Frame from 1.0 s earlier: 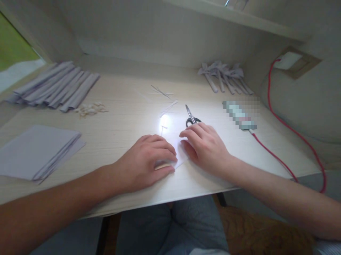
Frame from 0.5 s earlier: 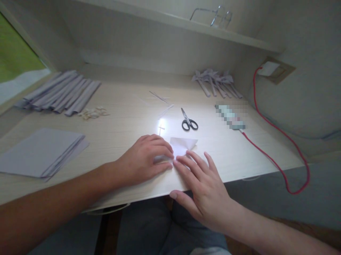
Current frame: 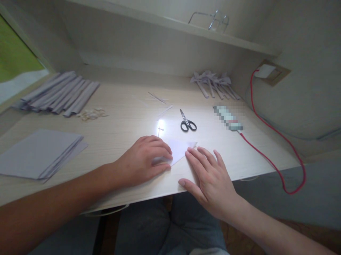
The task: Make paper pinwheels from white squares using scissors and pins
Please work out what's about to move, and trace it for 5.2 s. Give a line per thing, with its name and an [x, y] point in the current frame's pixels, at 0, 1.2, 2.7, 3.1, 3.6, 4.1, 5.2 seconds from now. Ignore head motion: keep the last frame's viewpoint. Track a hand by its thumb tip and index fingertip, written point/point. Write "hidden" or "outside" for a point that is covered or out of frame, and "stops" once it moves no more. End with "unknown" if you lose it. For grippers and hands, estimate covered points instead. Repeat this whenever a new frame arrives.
folded white paper square: [178, 150] [177, 151] [166, 132] [164, 119] [160, 124] [154, 118] [149, 116]
black-handled scissors: [186, 122] [186, 122] [186, 122] [186, 122] [186, 121] [188, 120] [187, 109]
left hand: [170, 166]/[172, 161] [169, 170]/[172, 155] [168, 137]/[160, 144] [169, 127]/[168, 133] [168, 127]/[166, 131] [161, 122]/[160, 126] [158, 115]/[157, 126]
right hand: [182, 178]/[185, 154] [182, 175]/[178, 159] [172, 119]/[176, 127] [170, 127]/[173, 133] [181, 118]/[187, 124] [190, 122]/[197, 126] [183, 115]/[182, 119]

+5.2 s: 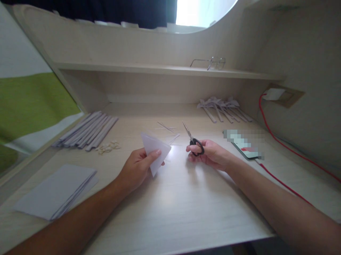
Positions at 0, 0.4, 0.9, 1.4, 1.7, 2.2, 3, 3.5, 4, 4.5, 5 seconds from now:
black-handled scissors: [193, 141] [187, 154] [183, 160] [182, 164] [182, 164] stops
left hand: [164, 151]/[163, 160] [164, 151]/[162, 158] [158, 149]/[157, 158] [162, 152]/[159, 160] [162, 152]/[159, 160] [163, 155]/[159, 162] [166, 158]/[158, 168] [159, 148]/[157, 157] stops
right hand: [189, 149]/[189, 151] [184, 169]/[182, 164] [180, 174]/[181, 175] [178, 177]/[182, 179] [179, 178]/[183, 180] [178, 179]/[183, 180] [177, 185]/[182, 183] [178, 182]/[188, 181] [177, 182]/[190, 180] stops

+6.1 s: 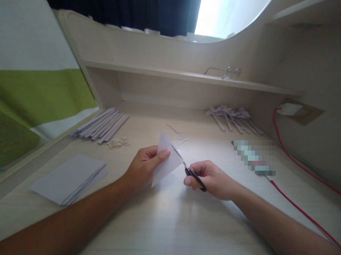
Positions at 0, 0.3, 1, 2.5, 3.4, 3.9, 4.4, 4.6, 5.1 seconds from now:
folded white paper square: [167, 159] [168, 162] [169, 164] [173, 171] [174, 174] [177, 162] [177, 162] [177, 161] [175, 159]
black-handled scissors: [188, 170] [188, 171] [188, 170] [189, 171] [193, 156] [200, 150] [198, 150] [198, 152] [196, 157]
thin white paper offcut: hidden hidden hidden hidden hidden [206, 150] [202, 149] [201, 149] [199, 152]
left hand: [174, 152]/[169, 163] [176, 157]/[173, 165] [169, 150]/[163, 163] [177, 158]/[165, 171] [178, 159]/[169, 171] [173, 155]/[166, 169] [173, 154]/[166, 167] stops
right hand: [182, 182]/[196, 187] [182, 183]/[196, 186] [182, 183]/[197, 186] [179, 180]/[192, 187] [185, 163]/[194, 173] [204, 156]/[207, 156] [200, 156]/[202, 155] [199, 157]/[202, 155] [198, 162]/[202, 161]

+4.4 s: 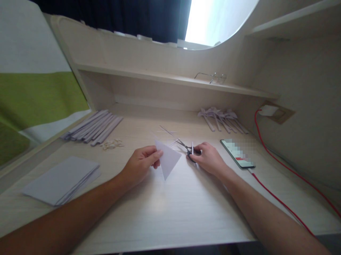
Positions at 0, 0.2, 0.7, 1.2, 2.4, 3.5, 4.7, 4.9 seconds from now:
folded white paper square: [168, 159] [168, 159] [166, 157] [164, 156] [155, 144] [161, 143] [174, 147] [173, 152]
black-handled scissors: [189, 149] [189, 151] [187, 156] [188, 164] stops
thin white paper offcut: [192, 148] [192, 148] [189, 151] [189, 155] [183, 145] hidden hidden hidden
left hand: [164, 153]/[158, 165] [164, 152]/[158, 164] [163, 151]/[157, 164] [161, 149]/[155, 161] [150, 140]/[147, 150] [155, 143]/[155, 151] [163, 155]/[164, 157] [162, 155]/[165, 158]
right hand: [191, 154]/[193, 154] [190, 155]/[193, 154] [189, 160]/[192, 159] [192, 154]/[193, 155] [184, 149]/[186, 146] [172, 149]/[170, 148] [188, 146]/[185, 150] [186, 153]/[184, 153]

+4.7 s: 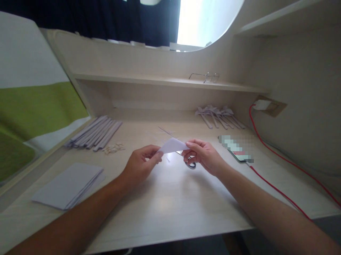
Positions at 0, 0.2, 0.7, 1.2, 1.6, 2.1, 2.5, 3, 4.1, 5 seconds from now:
folded white paper square: [173, 146] [172, 150] [174, 166] [172, 153] [172, 156] [171, 178] [167, 175] [175, 199] [169, 196] [169, 196]
left hand: [163, 154]/[164, 157] [163, 155]/[165, 157] [168, 162]/[166, 167] [168, 156]/[163, 168] [169, 158]/[165, 164] [169, 166]/[172, 154] [164, 160]/[166, 154] [168, 199]/[173, 191] [161, 198]/[160, 202] [160, 201]/[163, 194]
right hand: [186, 144]/[184, 148] [184, 151]/[183, 151] [180, 158]/[181, 156] [179, 156]/[185, 137] [180, 165]/[174, 158] [181, 174]/[174, 174] [183, 180]/[175, 178] [190, 209]/[182, 210] [174, 183]/[178, 187] [174, 183]/[177, 188]

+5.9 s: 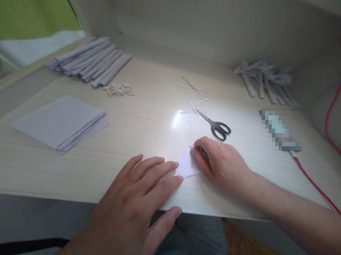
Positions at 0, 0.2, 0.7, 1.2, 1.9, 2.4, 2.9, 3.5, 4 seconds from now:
folded white paper square: [186, 166] [188, 165] [193, 167] [196, 165] [207, 166] [198, 164] [192, 161] [202, 133] [231, 73]
left hand: [173, 200]/[185, 181] [174, 203]/[186, 184] [168, 201]/[181, 185] [166, 201]/[180, 185] [200, 178]/[200, 162] [201, 143]/[191, 145] [216, 145]/[207, 141] [216, 101]/[205, 108] [222, 76]/[212, 82]
right hand: [194, 151]/[197, 152] [194, 151]/[196, 153] [191, 194]/[189, 165] [197, 210]/[210, 167] [227, 180]/[221, 171] [217, 172]/[211, 165] [215, 166]/[213, 161] [232, 156]/[227, 156] [272, 120]/[273, 110]

